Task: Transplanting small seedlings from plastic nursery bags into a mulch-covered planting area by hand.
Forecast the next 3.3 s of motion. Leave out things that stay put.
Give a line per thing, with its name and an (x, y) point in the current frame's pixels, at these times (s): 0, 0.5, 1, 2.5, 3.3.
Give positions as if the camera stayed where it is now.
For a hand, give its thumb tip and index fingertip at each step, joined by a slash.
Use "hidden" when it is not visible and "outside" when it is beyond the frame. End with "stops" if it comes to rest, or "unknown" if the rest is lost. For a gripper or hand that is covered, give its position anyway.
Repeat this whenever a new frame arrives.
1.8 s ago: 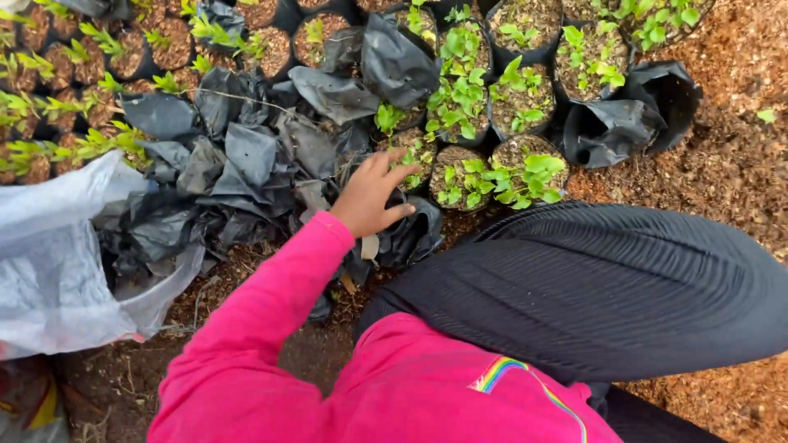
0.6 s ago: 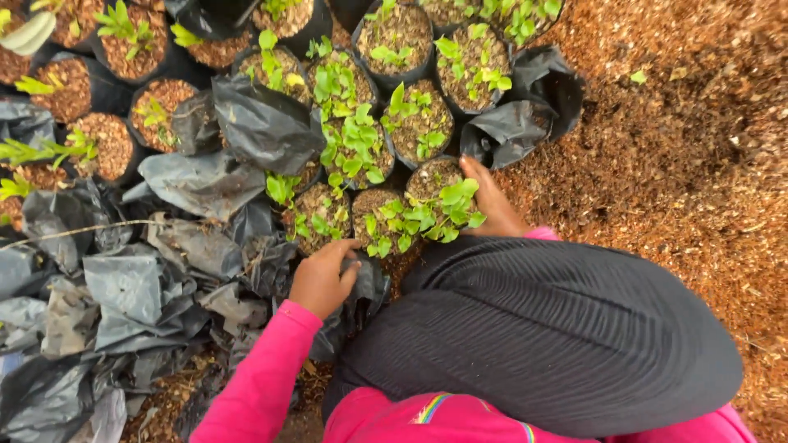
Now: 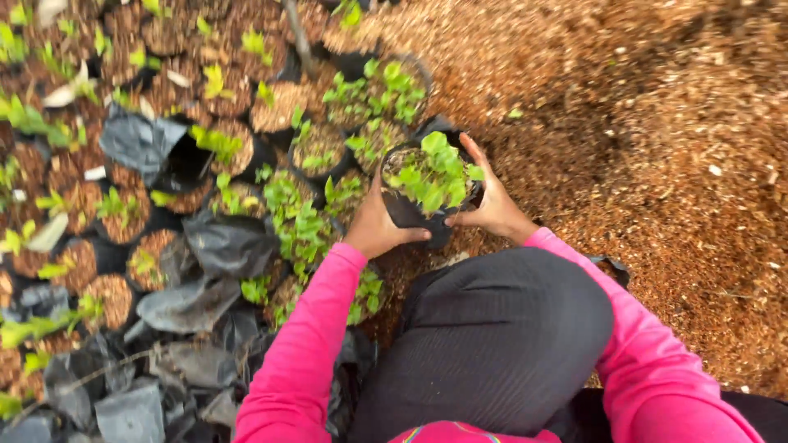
large black plastic nursery bag: (425, 203) (495, 154) (550, 118) (672, 88) (619, 91)
green seedling with soil root ball: (433, 175) (528, 105) (619, 95) (753, 100) (702, 145)
left hand: (440, 229)/(381, 154) (550, 171)/(490, 91) (566, 162)/(538, 88) (687, 92)/(720, 65) (626, 49)/(666, 32)
right hand: (443, 220)/(466, 137) (530, 165)/(556, 127) (677, 117)/(600, 111) (733, 115)/(714, 91) (737, 140)/(770, 152)

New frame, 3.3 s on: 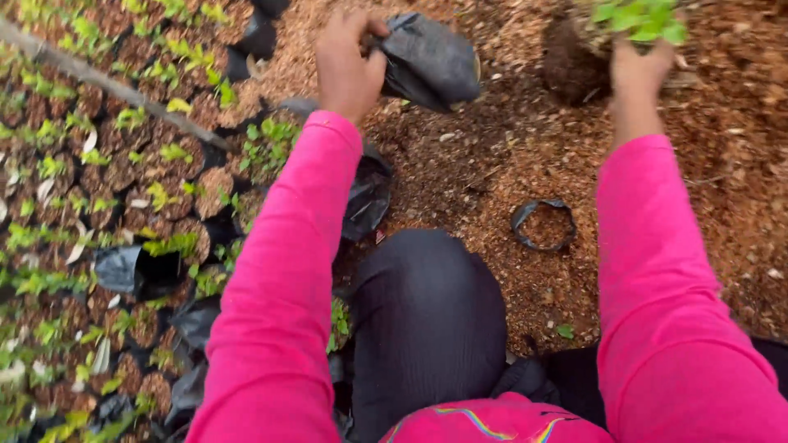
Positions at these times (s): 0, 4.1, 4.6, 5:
large black plastic nursery bag: (427, 62) (364, 213) stops
green seedling with soil root ball: (609, 34) hidden (609, 65) (621, 64)
left hand: (361, 49)/(374, 23) (357, 239)/(355, 231) (502, 112)/(497, 76) (592, 68)/(597, 35)

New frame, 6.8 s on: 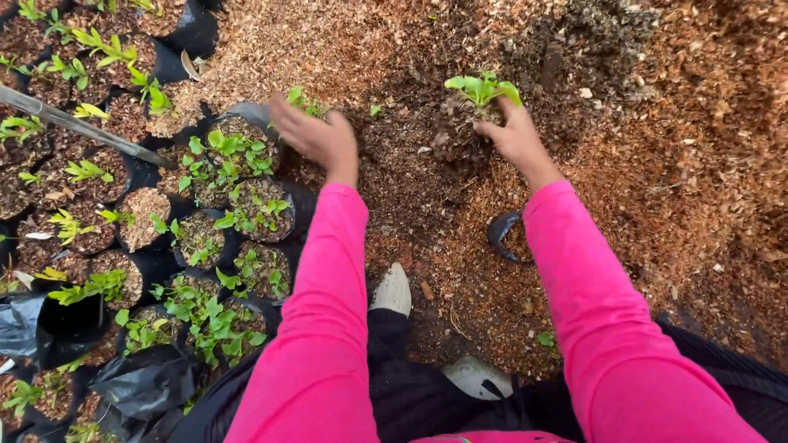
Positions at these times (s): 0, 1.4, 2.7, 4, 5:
green seedling with soil root ball: (475, 113) (463, 124) (458, 125) (466, 133) (469, 115)
left hand: (329, 119)/(282, 95) (462, 135)/(452, 130) (452, 136)/(446, 118) (453, 136)/(439, 114) (456, 126)/(449, 115)
right hand: (479, 134)/(483, 100) (470, 128)/(469, 119) (463, 134)/(465, 126) (467, 138)/(471, 129) (472, 130)/(471, 116)

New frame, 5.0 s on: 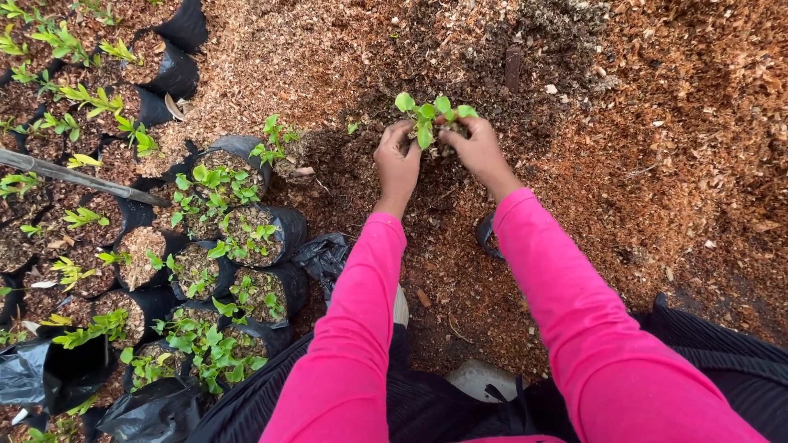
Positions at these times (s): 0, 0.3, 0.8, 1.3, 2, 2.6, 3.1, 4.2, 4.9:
green seedling with soil root ball: (436, 124) (431, 126) (436, 124) (441, 125) (455, 119) (453, 119) (451, 119) (405, 100) (520, 167)
broad-leaved seedling clump: hidden hidden hidden hidden (404, 123) (410, 130) (416, 137) (373, 93) (307, 111)
left hand: (425, 136)/(418, 126) (422, 139)/(417, 128) (423, 135)/(418, 130) (422, 139)/(415, 131) (426, 144)/(416, 133) (424, 156)/(420, 149) (423, 161)/(418, 158) (378, 107)/(372, 100) (487, 166)/(501, 161)
right hand: (441, 138)/(439, 125) (429, 136)/(432, 123) (426, 130)/(432, 118) (432, 129)/(438, 124) (439, 123)/(447, 120) (441, 126)/(448, 122) (445, 118)/(452, 113) (399, 116)/(397, 100) (521, 163)/(507, 157)

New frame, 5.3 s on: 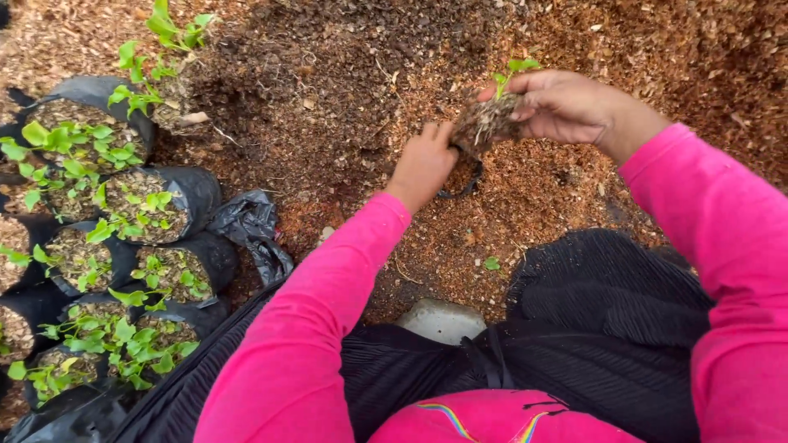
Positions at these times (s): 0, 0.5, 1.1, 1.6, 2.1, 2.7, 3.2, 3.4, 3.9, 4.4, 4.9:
green seedling with soil root ball: (490, 113) (453, 158) (446, 167) (455, 160) (452, 165) (449, 164) (466, 156) (466, 156) (458, 159) (450, 162) (452, 170)
small black nursery bag with rolled rim: (459, 175) (449, 176) (443, 173) (450, 172) (442, 169) (444, 163) (456, 153) (461, 155) (441, 160) (445, 162) (454, 164)
left hand: (445, 167)/(447, 162) (426, 178)/(438, 151) (425, 180)/(437, 154) (428, 181)/(435, 147) (440, 190)/(423, 176) (444, 188)/(439, 184) (429, 155)/(429, 137) (456, 169)/(468, 118) (474, 194)/(479, 195) (453, 165)/(461, 152) (437, 174)/(452, 125)
right hand: (516, 121)/(485, 104) (464, 183)/(465, 158) (452, 182)/(454, 163) (456, 186)/(467, 161) (457, 187)/(462, 160) (464, 171)/(451, 148) (560, 47)/(570, 5) (509, 106)/(513, 50) (474, 165)/(453, 155) (502, 178)/(487, 145) (484, 180)/(478, 147)

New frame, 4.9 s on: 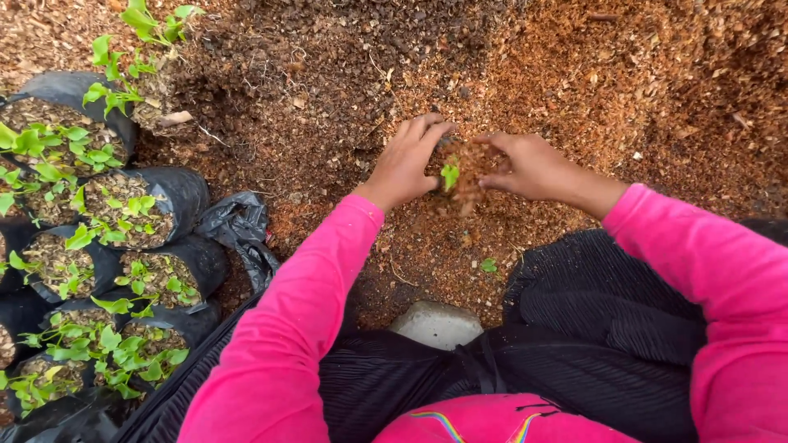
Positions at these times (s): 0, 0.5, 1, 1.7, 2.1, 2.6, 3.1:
green seedling with soil root ball: (451, 175) (466, 181) (463, 179) (453, 170) (445, 174) stops
left hand: (435, 178)/(451, 128) (437, 191)/(424, 166) (435, 181)/(424, 172) (426, 181)/(423, 164) (421, 179)/(422, 153) (457, 179)/(454, 171) (445, 182)/(444, 163)
right hand: (484, 187)/(477, 151) (474, 183)/(484, 161) (474, 186)/(466, 160) (455, 187)/(455, 168) (555, 126)/(574, 76) (504, 160)/(496, 133) (470, 173)/(456, 156)

